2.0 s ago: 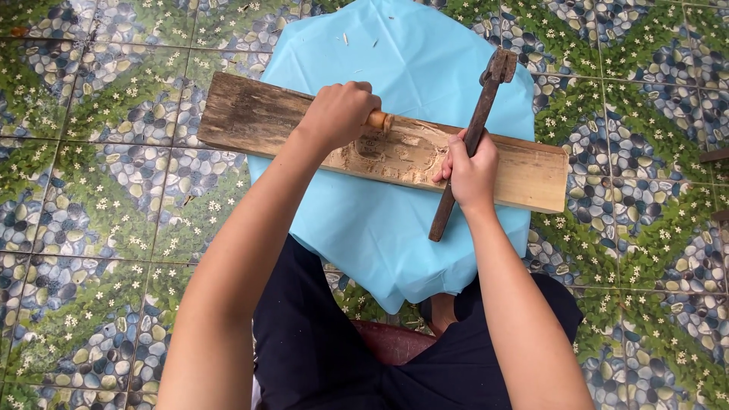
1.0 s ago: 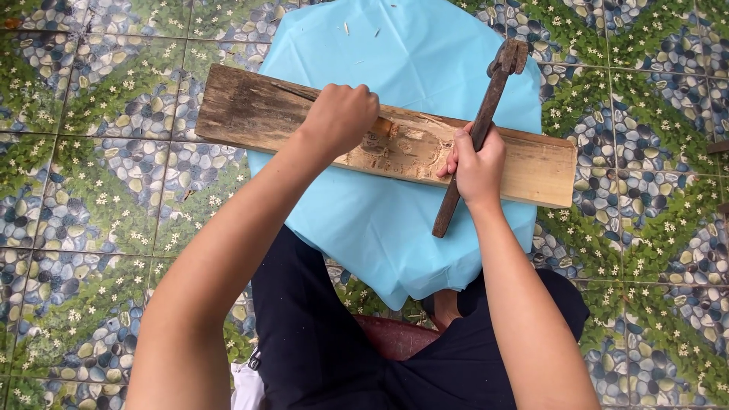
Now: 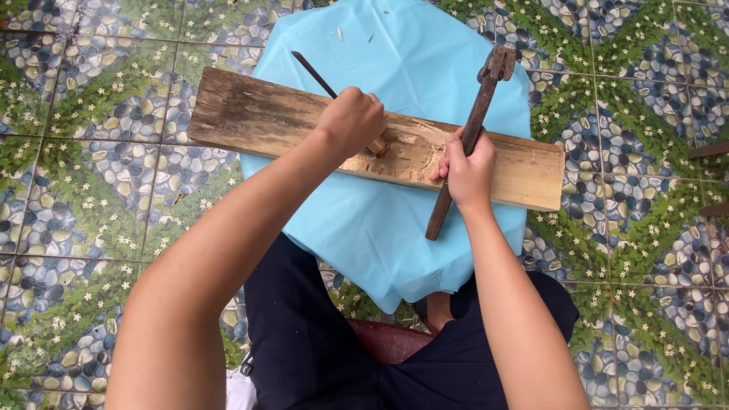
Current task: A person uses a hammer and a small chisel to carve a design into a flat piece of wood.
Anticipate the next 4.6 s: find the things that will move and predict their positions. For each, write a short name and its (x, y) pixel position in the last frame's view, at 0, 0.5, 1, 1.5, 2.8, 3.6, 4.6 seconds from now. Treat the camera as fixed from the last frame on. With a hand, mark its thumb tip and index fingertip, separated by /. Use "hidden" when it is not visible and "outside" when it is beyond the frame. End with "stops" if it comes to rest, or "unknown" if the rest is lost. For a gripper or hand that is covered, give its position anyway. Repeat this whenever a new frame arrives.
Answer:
small chisel with wooden handle: (345, 106) (339, 114) (328, 129) (298, 58) (315, 104) (318, 111) (324, 111)
left hand: (354, 121)/(354, 121) (358, 128)/(355, 126) (361, 130)/(343, 128) (342, 76)/(328, 87) (342, 111)/(341, 104) (349, 132)/(346, 105) (349, 126)/(341, 113)

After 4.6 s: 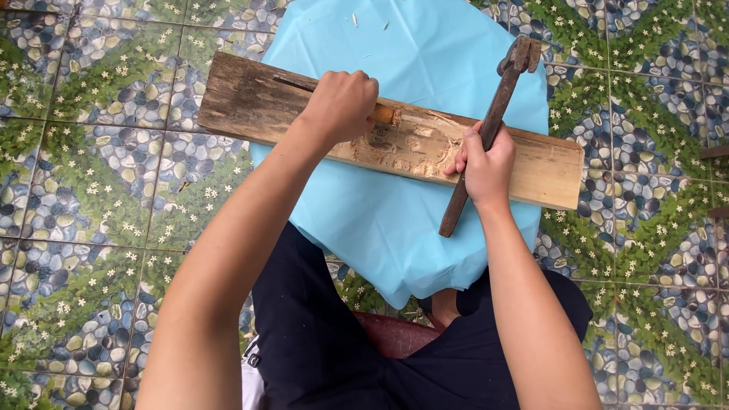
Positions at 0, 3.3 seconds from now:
claw hammer with dark wooden handle: (492, 120) (504, 133)
right hand: (470, 132)/(470, 132) (482, 141)/(484, 145)

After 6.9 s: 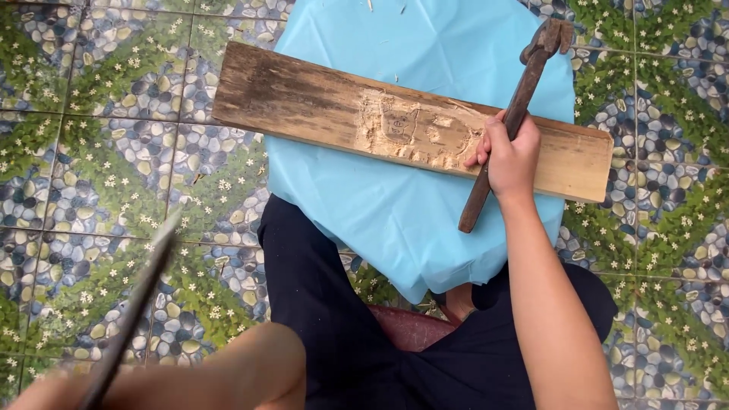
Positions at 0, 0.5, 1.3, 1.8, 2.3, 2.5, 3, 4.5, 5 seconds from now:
claw hammer with dark wooden handle: (517, 110) (517, 113) (519, 114) (517, 116) (518, 115) (514, 114) (505, 126) (380, 216) (378, 218)
small chisel with wooden handle: (120, 342) (337, 83) (341, 95) (341, 105) (352, 121) (354, 127) (352, 120) (366, 111) (367, 116)
left hand: (137, 291)/(171, 294) (335, 45)/(339, 79) (335, 54)/(366, 91) (338, 62)/(356, 111) (357, 82)/(364, 131) (358, 84)/(366, 135) (365, 69)/(368, 125) (380, 66)/(376, 113) (383, 71)/(374, 117)
right hand: (492, 121)/(494, 124) (492, 122)/(492, 123) (492, 124)/(494, 127) (492, 122)/(493, 127) (492, 121)/(493, 125) (489, 123)/(491, 126) (471, 151)/(470, 169) (367, 250)/(374, 254) (364, 256)/(371, 248)

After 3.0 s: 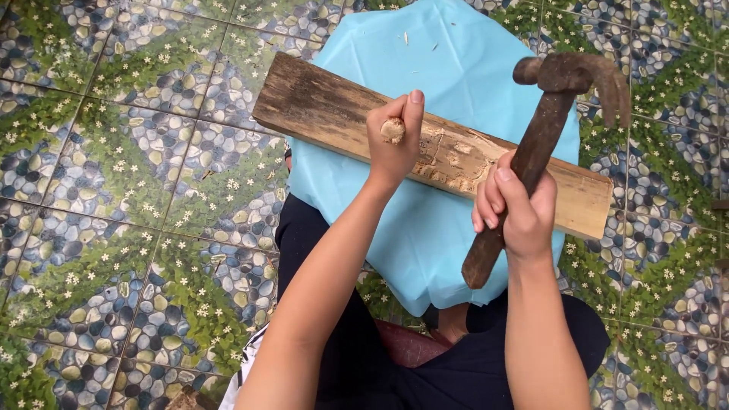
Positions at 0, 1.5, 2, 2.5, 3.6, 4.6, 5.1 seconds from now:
claw hammer with dark wooden handle: (536, 148) (423, 216) (419, 218) (513, 198) (445, 210) (455, 199) (449, 201)
small chisel with wooden handle: (395, 131) (408, 124) (409, 129) (381, 125) (401, 136) (403, 125) (397, 129)
left hand: (414, 87)/(408, 137) (427, 86)/(416, 127) (430, 90)/(415, 130) (404, 87)/(399, 125) (420, 95)/(411, 134) (431, 92)/(411, 130) (423, 95)/(404, 131)
right hand: (503, 168)/(500, 185) (408, 247)/(413, 252) (404, 252)/(409, 247) (478, 249)/(478, 248) (429, 250)/(436, 253) (438, 243)/(442, 250) (432, 241)/(436, 247)

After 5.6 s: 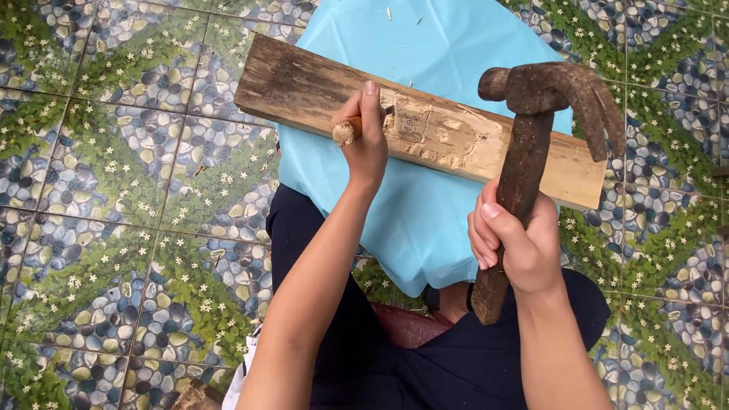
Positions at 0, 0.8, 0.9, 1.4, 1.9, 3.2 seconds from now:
claw hammer with dark wooden handle: (522, 169) (470, 190) (461, 189) (465, 191) (468, 192) (468, 206)
small chisel with wooden handle: (363, 123) (401, 122) (404, 118) (405, 119) (405, 117) (412, 134)
left hand: (368, 84)/(374, 129) (414, 74)/(415, 119) (419, 76)/(415, 118) (426, 76)/(410, 119) (425, 75)/(410, 118) (427, 88)/(418, 139)
right hand: (487, 203)/(488, 221) (443, 239)/(449, 251) (437, 233)/(442, 238) (436, 233)/(442, 242) (438, 239)/(442, 244) (444, 239)/(455, 269)

